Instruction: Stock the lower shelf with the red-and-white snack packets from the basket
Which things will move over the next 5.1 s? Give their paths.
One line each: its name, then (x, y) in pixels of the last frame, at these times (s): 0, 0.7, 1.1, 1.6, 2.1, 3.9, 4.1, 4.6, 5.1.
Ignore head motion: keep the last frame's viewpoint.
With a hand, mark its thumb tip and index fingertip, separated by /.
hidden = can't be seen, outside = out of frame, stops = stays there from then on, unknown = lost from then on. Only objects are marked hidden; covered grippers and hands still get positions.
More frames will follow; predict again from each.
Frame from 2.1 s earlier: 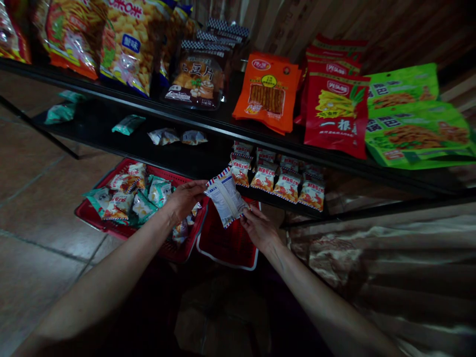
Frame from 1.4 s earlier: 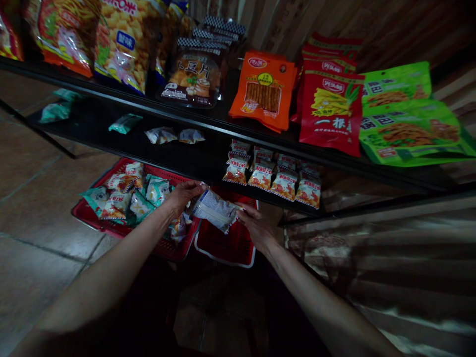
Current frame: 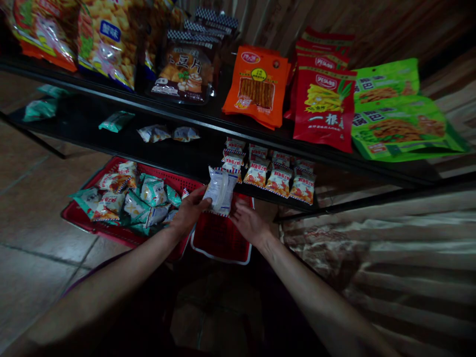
red-and-white snack packet: (221, 189) (233, 209) (223, 202) (214, 196) (215, 195) (226, 198) (221, 203) (204, 211) (203, 214)
left hand: (215, 200)/(213, 188) (226, 219)/(226, 206) (217, 209)/(215, 202) (209, 206)/(207, 203) (209, 201)/(204, 201) (206, 199)/(201, 194) (202, 193)/(205, 195) (194, 190)/(193, 191) (199, 187)/(197, 194)
right hand: (235, 203)/(235, 199) (246, 192)/(244, 192) (237, 197)/(233, 197) (228, 209)/(226, 199) (230, 210)/(229, 198) (239, 199)/(234, 197) (234, 202)/(229, 200) (213, 224)/(211, 226) (220, 227)/(220, 222)

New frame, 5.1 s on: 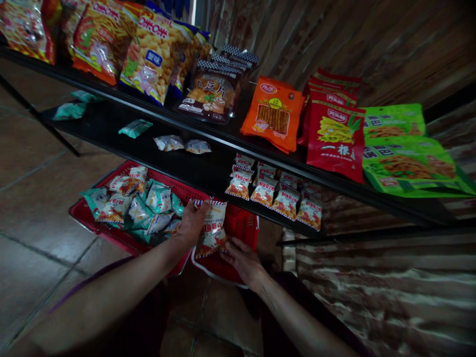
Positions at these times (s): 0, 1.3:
red-and-white snack packet: (210, 227) (235, 212)
left hand: (210, 199)/(206, 205) (229, 225)/(229, 214)
right hand: (227, 242)/(226, 237) (248, 200)/(249, 201)

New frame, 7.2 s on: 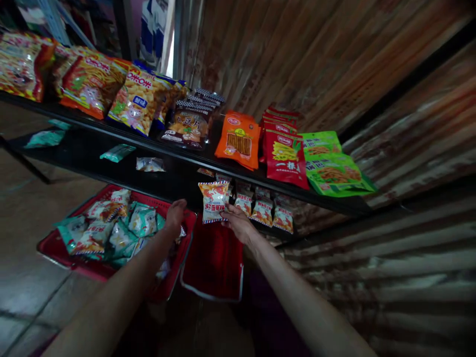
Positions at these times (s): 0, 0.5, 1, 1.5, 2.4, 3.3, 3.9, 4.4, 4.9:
red-and-white snack packet: (214, 201) (212, 230) (213, 238) (215, 233) (230, 246) (238, 250) (238, 249) (229, 235) (211, 212)
right hand: (221, 214)/(220, 206) (221, 241)/(220, 237) (226, 242)/(222, 232) (228, 231)/(225, 225) (238, 219)/(234, 221) (233, 220)/(229, 222) (234, 219)/(232, 220) (239, 213)/(240, 205) (231, 216)/(221, 223)

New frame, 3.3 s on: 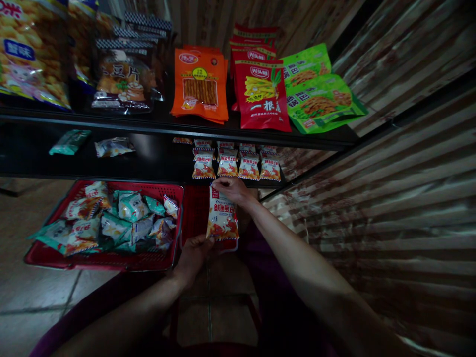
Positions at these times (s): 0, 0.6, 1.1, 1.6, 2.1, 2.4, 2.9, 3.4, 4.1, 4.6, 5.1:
red-and-white snack packet: (222, 213) (222, 212) (211, 201) (186, 183) (185, 184) (185, 185) (181, 190) (178, 208) (176, 201) (179, 203) (182, 198)
left hand: (219, 238)/(221, 239) (213, 235)/(217, 234) (203, 221)/(205, 220) (185, 203)/(185, 202) (190, 204)/(191, 205) (191, 207)/(192, 207) (143, 189)/(152, 186) (160, 188)/(158, 191) (154, 185)/(153, 190) (158, 186)/(157, 189) (160, 189)/(159, 189)
right hand: (213, 185)/(211, 187) (214, 183)/(213, 186) (219, 176)/(219, 167) (210, 182)/(201, 192) (200, 190)/(202, 193) (201, 194)/(201, 194) (201, 195)/(200, 196) (194, 206)/(191, 201) (197, 201)/(201, 200) (198, 199)/(202, 199) (200, 196)/(203, 196)

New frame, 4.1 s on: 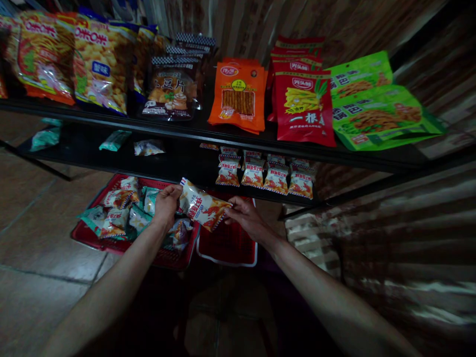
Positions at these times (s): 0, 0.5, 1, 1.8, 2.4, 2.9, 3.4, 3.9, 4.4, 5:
red-and-white snack packet: (203, 205) (205, 208) (208, 204) (203, 200) (198, 197) (203, 197) (204, 197) (205, 197) (203, 201) (204, 201)
right hand: (224, 209)/(227, 208) (225, 207)/(227, 208) (227, 204)/(229, 204) (210, 228)/(204, 229) (226, 203)/(229, 197) (214, 211)/(216, 210) (216, 213)/(217, 213) (217, 213)/(218, 214) (215, 213)/(215, 215) (227, 201)/(227, 201)

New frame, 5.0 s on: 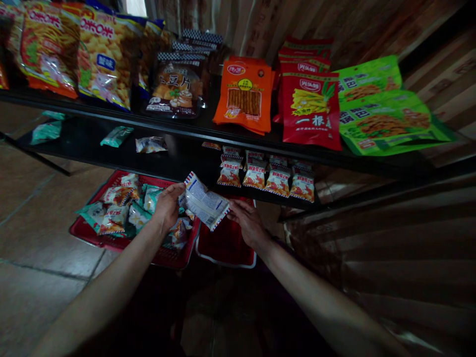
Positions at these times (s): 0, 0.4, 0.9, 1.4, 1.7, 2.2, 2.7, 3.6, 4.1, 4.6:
red-and-white snack packet: (206, 201) (208, 202) (208, 207) (198, 205) (200, 203) (215, 194) (208, 203) (211, 194) (204, 194) (213, 209)
right hand: (230, 202)/(229, 202) (233, 201)/(233, 202) (231, 202)/(230, 202) (225, 219)/(213, 215) (225, 213)/(222, 213) (231, 205)/(233, 202) (220, 216)/(222, 212) (221, 211)/(225, 208) (214, 217)/(215, 212) (222, 198)/(220, 195)

